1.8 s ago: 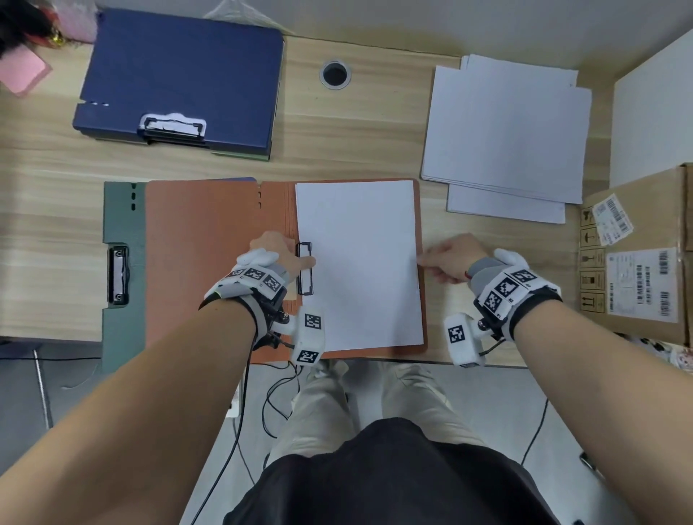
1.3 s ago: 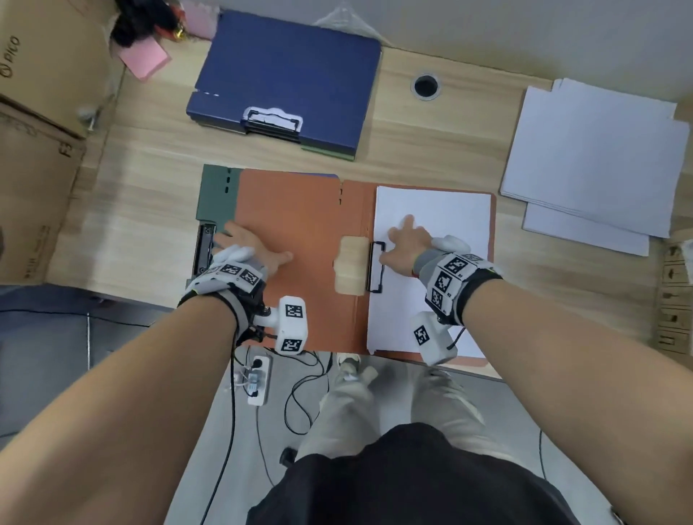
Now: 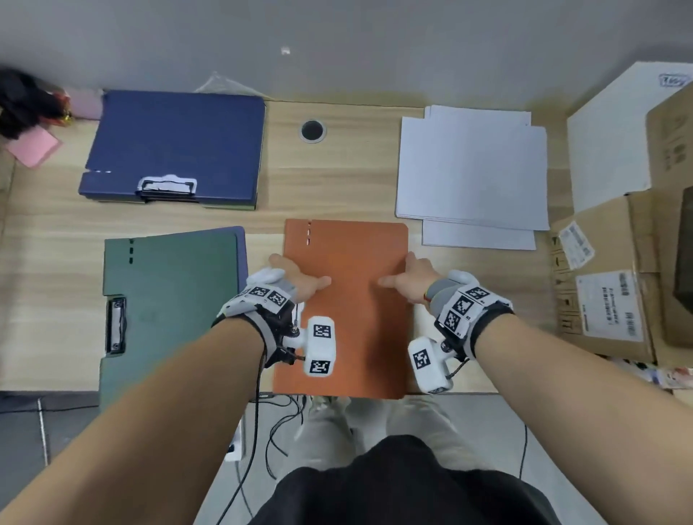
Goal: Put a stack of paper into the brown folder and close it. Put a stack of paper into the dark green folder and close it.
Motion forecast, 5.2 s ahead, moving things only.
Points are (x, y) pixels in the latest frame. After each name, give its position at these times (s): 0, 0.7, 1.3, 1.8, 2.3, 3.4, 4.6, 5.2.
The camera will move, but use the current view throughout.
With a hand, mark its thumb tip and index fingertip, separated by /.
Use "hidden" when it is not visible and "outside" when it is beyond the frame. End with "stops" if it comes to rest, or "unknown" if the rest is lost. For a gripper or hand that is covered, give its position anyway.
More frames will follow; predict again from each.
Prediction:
brown folder: (346, 306) (249, 192) (188, 153) (189, 149) (180, 141) stops
stack of white paper: (472, 173) (472, 173) (472, 173) (472, 173) (472, 173) (460, 176) (374, 155) (332, 188)
left hand: (330, 276)/(275, 266) (148, 147)/(138, 160) (124, 188)/(132, 199) unknown
right hand: (376, 280)/(403, 263) (331, 192)/(343, 193) (247, 159)/(256, 153) (220, 163)/(257, 155) (248, 144)/(270, 134) (488, 218)/(478, 212) (414, 154)/(421, 143) (362, 179)/(378, 190)

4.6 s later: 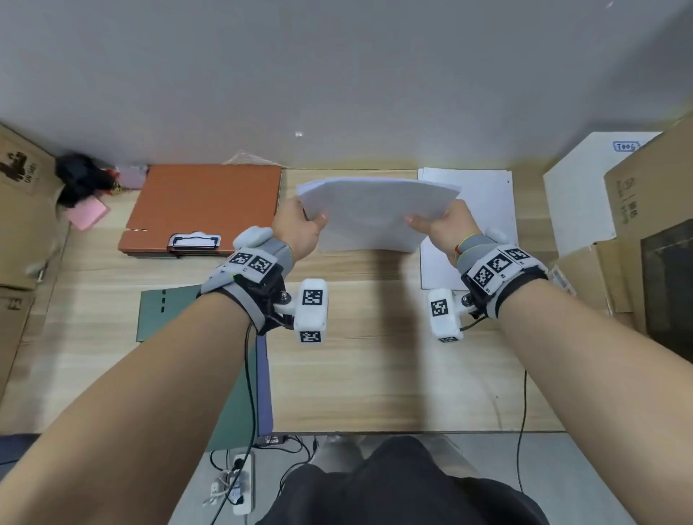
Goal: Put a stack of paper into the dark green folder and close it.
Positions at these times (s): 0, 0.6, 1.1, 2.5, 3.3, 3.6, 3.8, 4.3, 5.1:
dark green folder: (211, 346) (211, 346) (201, 356) (348, 321) (347, 317) (352, 294) (344, 295) (275, 305) (289, 334)
stack of white paper: (374, 212) (336, 241) (310, 285) (463, 303) (463, 303) (452, 294) (415, 281) (372, 291) (378, 312)
left hand: (323, 212)/(321, 201) (271, 232)/(271, 240) (189, 371)/(133, 374) (326, 325)/(286, 311) (410, 340)/(367, 296) (395, 311)/(373, 269) (347, 287)/(331, 235) (218, 305)/(211, 281) (308, 348)/(300, 347)
right hand: (405, 217)/(410, 207) (362, 238)/(376, 247) (311, 289)/(322, 293) (497, 308)/(508, 313) (498, 303)/(507, 306) (484, 292)/(502, 298) (446, 281)/(466, 278) (394, 288)/(414, 293) (398, 301)/(413, 304)

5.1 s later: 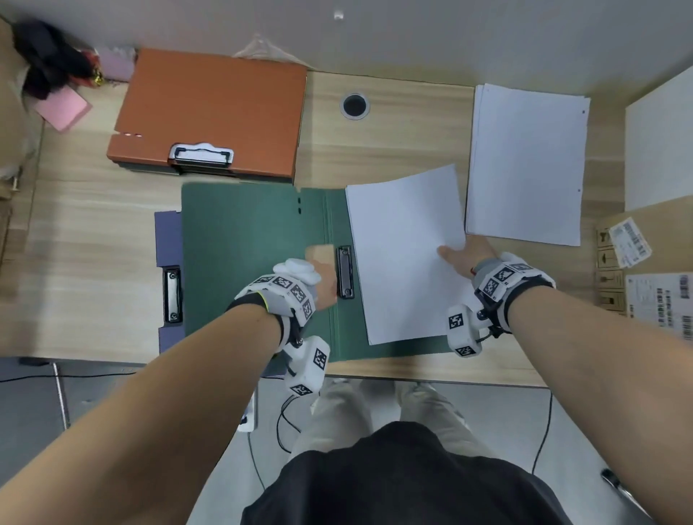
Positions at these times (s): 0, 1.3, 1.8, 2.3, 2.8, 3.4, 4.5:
dark green folder: (309, 260) (309, 260) (309, 260) (309, 260) (309, 260) (309, 260) (305, 283)
stack of white paper: (409, 255) (409, 268) (398, 269) (398, 272) (397, 272) (401, 278) (401, 278)
left hand: (332, 289)/(322, 287) (346, 284)/(343, 273) (348, 280)/(343, 270) (357, 282)/(347, 274) (355, 277)/(342, 274) (351, 279)/(343, 275) (264, 292)/(192, 276)
right hand: (439, 245)/(453, 250) (439, 259)/(453, 267) (424, 260)/(449, 257) (420, 264)/(450, 260) (424, 264)/(453, 262) (435, 274)/(460, 285) (342, 261)/(353, 246)

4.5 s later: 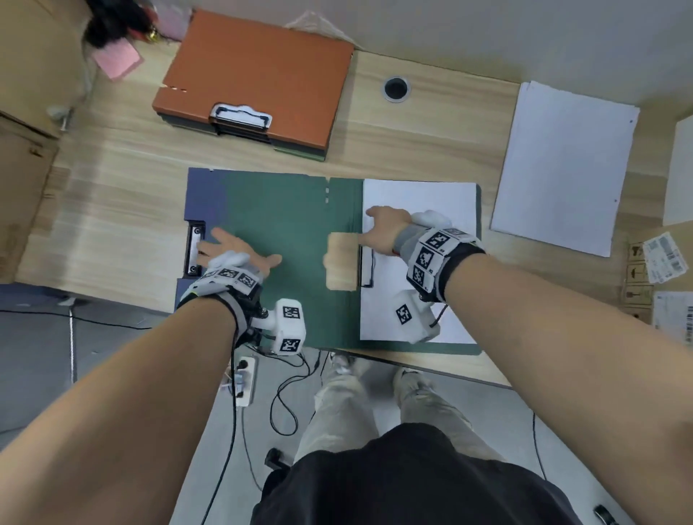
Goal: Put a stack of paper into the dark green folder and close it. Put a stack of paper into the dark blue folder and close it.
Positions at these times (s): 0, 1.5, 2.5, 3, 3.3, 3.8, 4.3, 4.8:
dark green folder: (319, 258) (350, 265) (416, 252) (283, 78) (258, 103) (255, 82) (246, 82) (246, 82)
left hand: (279, 258)/(212, 232) (350, 134)/(331, 195) (399, 224)/(381, 230) (219, 64)/(210, 99) (210, 98)/(216, 119) (213, 113)/(215, 122) (222, 93)/(227, 111) (449, 128)/(433, 144)
right hand: (360, 236)/(372, 225) (389, 167)/(378, 195) (465, 248)/(472, 244) (393, 104)/(395, 106) (324, 102)/(324, 100) (312, 93)/(314, 84) (324, 90)/(338, 97) (539, 139)/(545, 141)

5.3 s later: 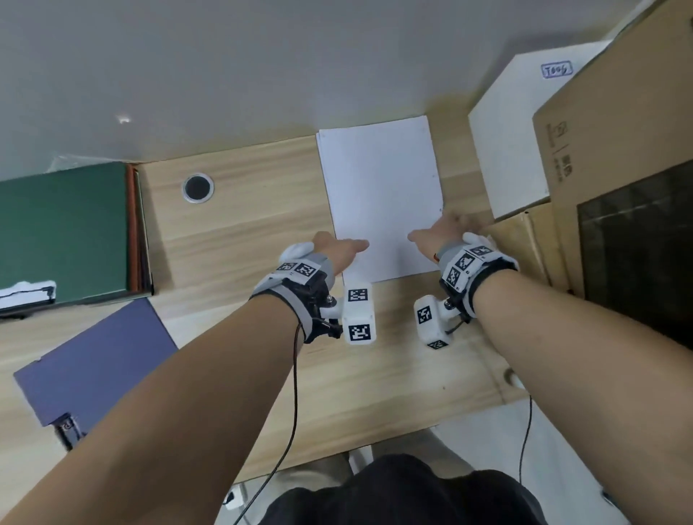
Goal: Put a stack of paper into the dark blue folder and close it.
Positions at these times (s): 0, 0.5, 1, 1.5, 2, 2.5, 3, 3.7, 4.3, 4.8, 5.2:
dark blue folder: (97, 363) (97, 363) (97, 363) (97, 363) (97, 363) (97, 363) (97, 363) (97, 363) (199, 384) (271, 345) (271, 342)
stack of white paper: (381, 199) (353, 213) (334, 220) (269, 138) (269, 188) (283, 203) (274, 206) (238, 249) (305, 290) (400, 295) (421, 292)
left hand: (366, 239)/(333, 245) (326, 255)/(308, 252) (306, 268)/(263, 258) (227, 188)/(206, 178) (199, 178)/(180, 168) (209, 209)/(201, 198) (191, 216)/(193, 219) (106, 311)/(96, 297) (162, 421)/(122, 395) (260, 355)/(223, 329) (333, 348)/(280, 320)
right hand: (411, 238)/(444, 220) (389, 245)/(413, 240) (362, 253)/(369, 242) (339, 213)/(338, 191) (301, 178)/(304, 159) (314, 208)/(327, 192) (311, 202)/(316, 194) (266, 265)/(281, 274) (306, 313)/(337, 306) (412, 316)/(444, 321) (437, 315)/(452, 317)

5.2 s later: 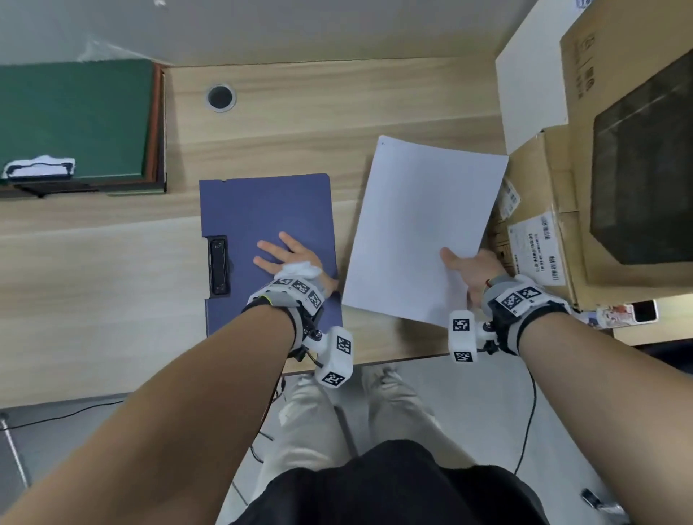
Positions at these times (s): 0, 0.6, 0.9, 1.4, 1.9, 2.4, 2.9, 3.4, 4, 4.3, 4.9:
dark blue folder: (271, 258) (271, 258) (272, 253) (271, 248) (204, 268) (185, 267) (221, 266) stops
stack of white paper: (424, 231) (424, 226) (427, 232) (421, 243) (320, 226) (293, 228) (326, 234) (337, 242) (325, 248) (324, 244) (318, 244)
left hand: (331, 272)/(283, 237) (325, 255)/(294, 224) (340, 261)/(286, 231) (333, 245)/(286, 212) (106, 198)/(142, 165) (163, 268)/(163, 257) (260, 265)/(232, 257) (271, 262)/(252, 265) (251, 267)/(251, 264) (257, 265)/(251, 264) (260, 264)/(251, 263)
right hand: (438, 246)/(452, 256) (439, 239)/(453, 251) (441, 249)/(451, 255) (434, 256)/(446, 266) (348, 231)/(373, 226) (318, 234)/(347, 233) (341, 236)/(377, 241) (358, 245)/(389, 252) (353, 249)/(374, 252) (347, 250)/(371, 254) (344, 244)/(377, 240)

